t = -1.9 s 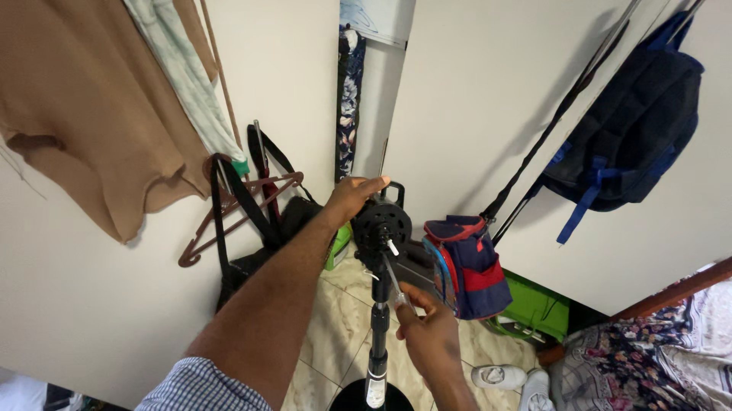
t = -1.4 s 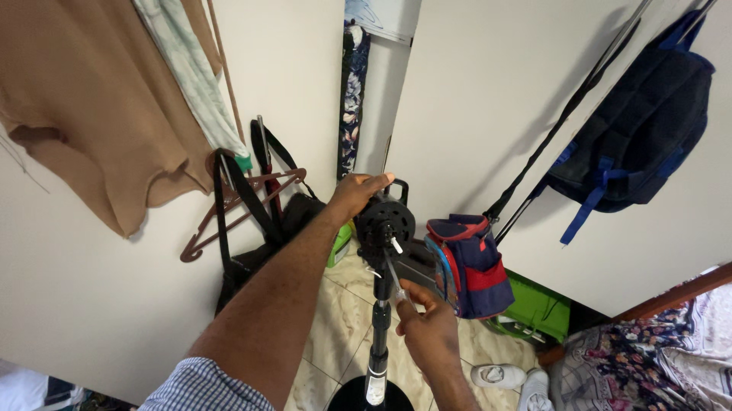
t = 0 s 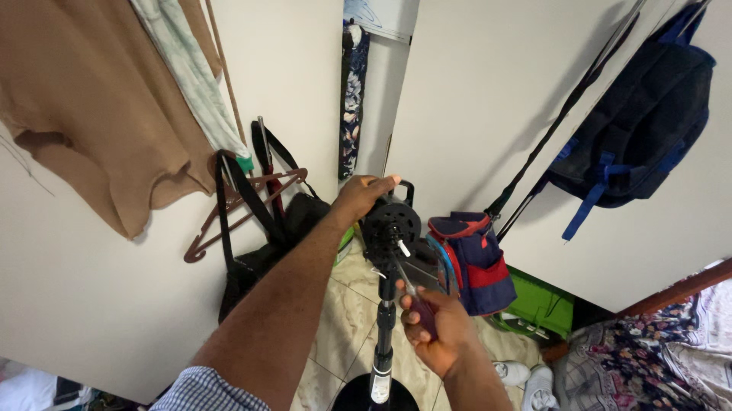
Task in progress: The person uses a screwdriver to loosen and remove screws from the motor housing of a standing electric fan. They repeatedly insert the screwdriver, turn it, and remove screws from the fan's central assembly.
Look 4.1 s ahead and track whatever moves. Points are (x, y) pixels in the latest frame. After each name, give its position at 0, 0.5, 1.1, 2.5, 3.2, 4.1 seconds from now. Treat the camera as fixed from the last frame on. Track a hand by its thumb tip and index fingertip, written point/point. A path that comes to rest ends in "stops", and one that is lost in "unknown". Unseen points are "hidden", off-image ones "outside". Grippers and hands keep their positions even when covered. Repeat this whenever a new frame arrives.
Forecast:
purple-handled screwdriver: (414, 297) (408, 293) (421, 274) (414, 268) (413, 275) (412, 274)
black standing fan's motor housing: (390, 227) (388, 226) (384, 222) stops
left hand: (396, 180)/(390, 190) (395, 179)/(386, 185) (388, 175)/(381, 184) (385, 169)/(376, 181) stops
right hand: (419, 289)/(404, 287) (405, 300)/(402, 281) (427, 286)/(431, 277) (414, 277)/(429, 264) (423, 294)/(420, 271) (414, 286)/(418, 274)

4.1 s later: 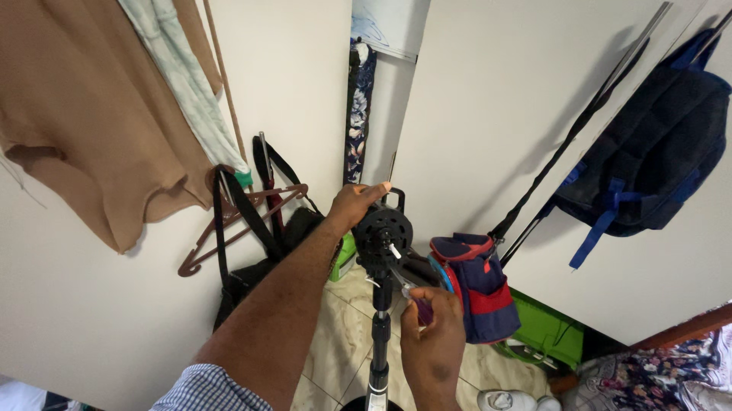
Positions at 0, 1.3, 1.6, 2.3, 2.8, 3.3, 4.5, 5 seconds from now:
right hand: (412, 306)/(416, 294) (416, 296)/(417, 299) (416, 298)/(421, 301) (416, 296)/(421, 298) (411, 301)/(420, 291) (405, 312)/(416, 302) (386, 322)/(398, 289) (422, 317)/(419, 297)

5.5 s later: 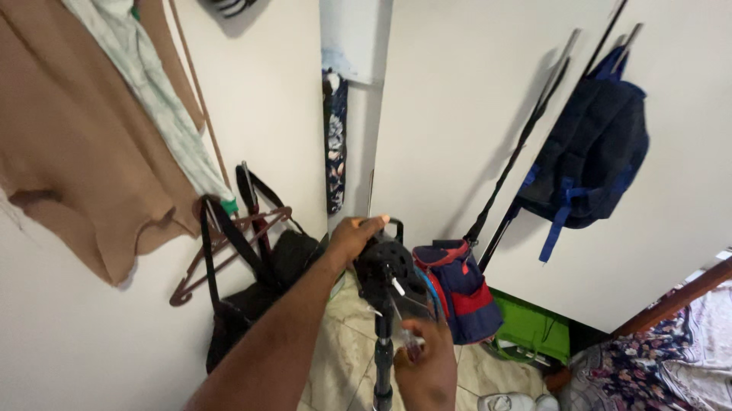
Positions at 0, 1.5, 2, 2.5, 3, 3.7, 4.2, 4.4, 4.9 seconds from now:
purple-handled screwdriver: (407, 335) outside outside outside (472, 384) (473, 400) (466, 401) (466, 396) (470, 394)
black standing fan's motor housing: (383, 266) (423, 333) (427, 340) (428, 350) (429, 373) (432, 369) (435, 370) stops
left hand: (386, 219)/(381, 229) (432, 296)/(417, 300) (436, 303)/(424, 307) (439, 316)/(424, 304) (440, 337)/(421, 326) (445, 332)/(415, 326) (445, 326)/(415, 332) (444, 326)/(413, 333) (451, 328)/(423, 335)
right hand: (402, 347)/(408, 328) outside outside outside (470, 406)/(477, 381) (455, 386)/(457, 386) (459, 373)/(454, 382) (457, 376)/(451, 382) (462, 381)/(461, 385)

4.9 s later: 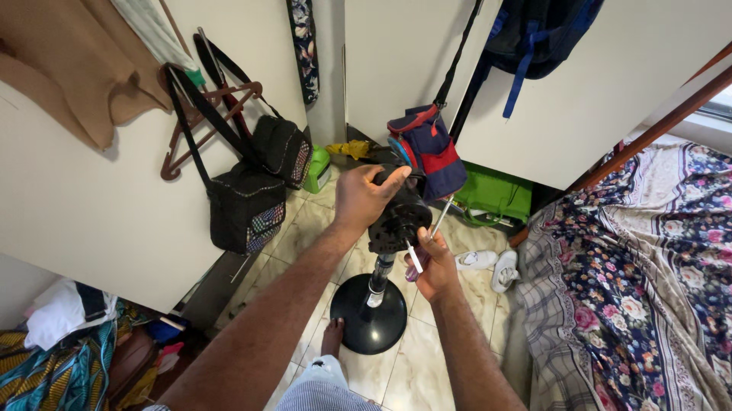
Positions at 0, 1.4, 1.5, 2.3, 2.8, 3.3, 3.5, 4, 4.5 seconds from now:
purple-handled screwdriver: (429, 240) (441, 253) (445, 253) (442, 248) (435, 243) (439, 242) (454, 241) (456, 222) (459, 230)
left hand: (407, 172)/(383, 186) (431, 183)/(417, 202) (431, 208)/(422, 210) (429, 217)/(410, 207) (428, 209)/(409, 208) (432, 206)/(403, 201) (424, 217)/(416, 206) (424, 205)/(421, 216) (427, 204)/(418, 216)
right hand: (422, 230)/(422, 234) (422, 251)/(429, 245) (430, 250)/(432, 240) (428, 249)/(437, 244) (420, 250)/(434, 240) (420, 250)/(435, 240) (441, 241)/(445, 236) (446, 213)/(437, 224) (459, 208)/(440, 217)

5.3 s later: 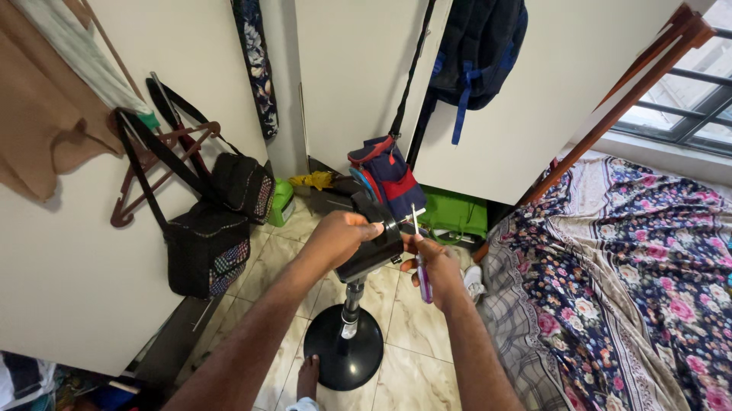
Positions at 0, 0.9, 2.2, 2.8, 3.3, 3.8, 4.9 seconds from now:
purple-handled screwdriver: (421, 255) (420, 268) (399, 238) (402, 244) (406, 240) stops
black standing fan's motor housing: (371, 235) (351, 232) (352, 235) (355, 245) (358, 245) (357, 240) (356, 229)
left hand: (381, 226)/(374, 238) (336, 222)/(343, 209) (363, 217)/(358, 204) (382, 240)/(369, 204) (392, 232)/(371, 212) (390, 228)/(375, 210) (386, 221)/(366, 217)
right hand: (418, 235)/(400, 238) (395, 255)/(396, 248) (372, 257)/(394, 254) (369, 262)/(395, 257) (378, 259)/(398, 252) (376, 256)/(399, 243) (380, 261)/(397, 251)

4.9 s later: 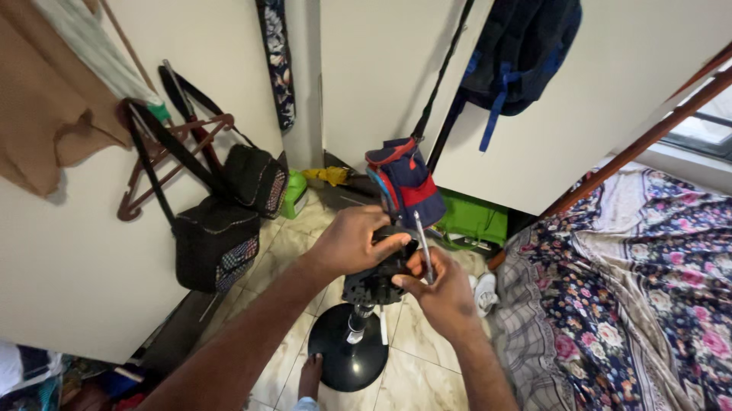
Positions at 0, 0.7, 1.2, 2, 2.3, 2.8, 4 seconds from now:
purple-handled screwdriver: (427, 258) (410, 294) (412, 290) (416, 280) (425, 285) (456, 323) (312, 391)
black standing fan's motor housing: (376, 265) (378, 266) (381, 267) (379, 266) (375, 249) stops
left hand: (405, 241)/(383, 234) (406, 231)/(386, 223) (421, 248)/(387, 223) (423, 241)/(397, 216) (411, 197)/(387, 214) (301, 241)/(310, 256) (279, 394)/(304, 356)
right hand: (396, 281)/(415, 271) (385, 291)/(394, 280) (386, 289)/(395, 279) (393, 285)/(398, 270) (397, 282)/(409, 265) (431, 317)/(434, 290) outside/(303, 395)

